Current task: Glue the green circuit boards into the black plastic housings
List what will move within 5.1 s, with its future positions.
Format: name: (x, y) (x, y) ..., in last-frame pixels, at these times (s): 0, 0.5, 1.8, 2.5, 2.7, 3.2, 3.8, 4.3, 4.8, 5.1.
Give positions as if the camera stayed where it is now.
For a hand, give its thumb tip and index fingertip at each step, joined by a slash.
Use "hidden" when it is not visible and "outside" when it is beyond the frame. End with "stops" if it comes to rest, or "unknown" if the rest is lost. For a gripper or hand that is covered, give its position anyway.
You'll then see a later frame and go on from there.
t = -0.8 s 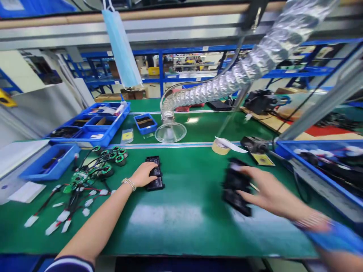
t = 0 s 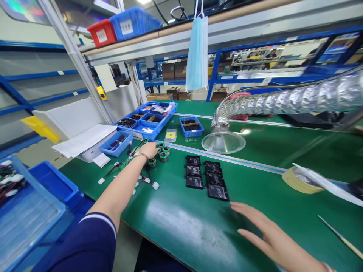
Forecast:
black plastic housing: (218, 192) (218, 192) (219, 200) (228, 234) (228, 234) (220, 233) (218, 232) (232, 253) stops
green circuit board with cables: hidden (153, 136) (213, 241) (218, 239) (225, 254) (217, 236) (213, 228) (219, 231) (222, 222) (224, 233)
left hand: (159, 148)/(157, 146) (155, 120)/(154, 124) (202, 232)/(208, 230) (216, 243)/(213, 243) outside/(219, 268) (215, 244)/(210, 245) (201, 221)/(202, 225) (207, 231)/(209, 234) (215, 224)/(211, 230) (218, 238)/(210, 248)

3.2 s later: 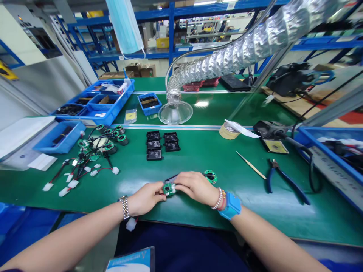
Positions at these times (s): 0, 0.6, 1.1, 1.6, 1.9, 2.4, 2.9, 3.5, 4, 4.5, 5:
black plastic housing: (170, 186) (173, 185) (182, 196) stops
green circuit board with cables: (169, 189) (169, 184) (172, 185) (175, 177) (176, 185) (178, 180) stops
white glue tube: (242, 129) (242, 129) (242, 129) (242, 129) (242, 129) (235, 164) (222, 188) (221, 188) (220, 188) (221, 190) (222, 194)
left hand: (167, 195)/(164, 197) (159, 183)/(160, 186) (163, 188)/(165, 190) (169, 181)/(167, 187) (171, 190)/(167, 199) (172, 188)/(172, 194) (172, 190)/(173, 199) (173, 192)/(172, 201) (173, 191)/(173, 201) (174, 190)/(170, 200) (173, 188)/(170, 201)
right hand: (175, 186)/(173, 184) (174, 195)/(177, 183) (182, 181)/(181, 179) (251, 127)/(238, 133) (258, 120)/(250, 120) (241, 155)/(227, 157) (218, 181)/(205, 175) (216, 183)/(205, 176) (217, 182)/(205, 176) (215, 183)/(204, 179) (216, 188)/(205, 183)

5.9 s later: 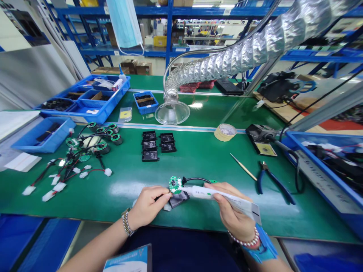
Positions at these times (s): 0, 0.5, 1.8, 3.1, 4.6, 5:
green circuit board with cables: (176, 184) (176, 185) (178, 194) (177, 197) (177, 195) (177, 194)
white glue tube: (221, 198) (221, 202) (233, 133) stops
left hand: (170, 192)/(166, 205) (170, 192)/(166, 205) (164, 194)/(174, 193) (171, 206)/(174, 195) (167, 188)/(165, 192) (167, 192)/(164, 199)
right hand: (213, 191)/(202, 186) (212, 195)/(202, 190) (195, 190)/(189, 191) (191, 190)/(193, 194) (180, 203)/(177, 199) (177, 202)/(171, 192)

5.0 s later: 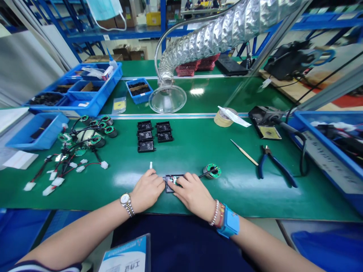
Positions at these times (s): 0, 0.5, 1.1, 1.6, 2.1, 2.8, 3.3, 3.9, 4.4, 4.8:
black plastic housing: (175, 184) (174, 184) (163, 211) (164, 206) stops
black plastic housing: (164, 137) (164, 137) (164, 137) (165, 139) (175, 179) (179, 180) stops
green circuit board with cables: (175, 182) (174, 184) (164, 210) (164, 206) stops
green circuit board with cables: hidden hidden hidden hidden hidden (69, 137) (129, 127) (178, 176) (182, 166) (180, 165)
left hand: (164, 181)/(161, 188) (163, 186)/(164, 186) (157, 222)/(163, 198) (145, 153)/(148, 147) (103, 135)/(105, 130) (75, 124)/(76, 126) (133, 122)/(130, 122) (171, 177)/(177, 157) (173, 170)/(174, 172) (173, 167)/(172, 175)
right hand: (174, 190)/(168, 181) (180, 192)/(175, 177) (214, 213)/(203, 195) (172, 144)/(166, 145) (180, 183)/(172, 186) (170, 170)/(162, 166) (155, 150)/(151, 121) (216, 171)/(208, 160) (192, 164)/(189, 162) (191, 164)/(190, 161)

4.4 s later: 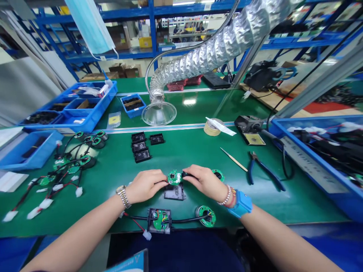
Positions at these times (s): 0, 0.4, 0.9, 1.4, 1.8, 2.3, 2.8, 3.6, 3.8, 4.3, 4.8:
white glue tube: (221, 127) (221, 127) (221, 126) (228, 152) (215, 187) (212, 187) (211, 188) (211, 193) (213, 197) (209, 198) (203, 197)
left hand: (166, 182)/(167, 184) (166, 179)/(166, 187) (166, 179)/(162, 189) (166, 183)/(162, 193) (165, 184)/(163, 195) (166, 185)/(162, 194) (166, 185)/(162, 194) (166, 186)/(162, 196) stops
right hand: (184, 176)/(181, 173) (184, 176)/(182, 172) (235, 124)/(232, 125) (231, 142)/(215, 147) (204, 182)/(194, 174) (200, 180)/(190, 174) (200, 180)/(190, 174) (200, 186)/(189, 178) (199, 188)/(188, 180) (197, 191)/(185, 180) (189, 190)/(179, 182)

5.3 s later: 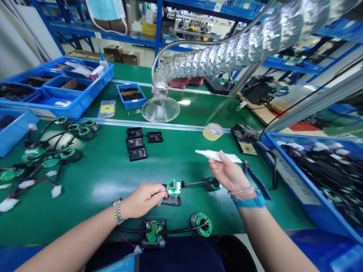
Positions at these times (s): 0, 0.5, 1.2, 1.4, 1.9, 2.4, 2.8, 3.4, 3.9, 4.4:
green circuit board with cables: (174, 187) (171, 184) (171, 196) (170, 195) (171, 195) (169, 195) (168, 195) stops
white glue tube: (218, 156) (219, 131) stops
left hand: (165, 192)/(160, 204) (162, 189)/(164, 190) (166, 185)/(167, 191) (164, 188)/(166, 191) (163, 204)/(167, 192) (163, 204)/(165, 192) (161, 206)/(163, 193) (160, 206)/(163, 194) (150, 191)/(155, 183) (157, 192)/(155, 196)
right hand: (215, 149)/(212, 155) (219, 126)/(210, 130) (189, 200)/(186, 200) (187, 198)/(187, 202) (185, 197)/(185, 202) (184, 197)/(184, 200) (181, 195)/(184, 198) (173, 206)/(172, 199) (173, 203)/(169, 202) (173, 201)/(166, 201)

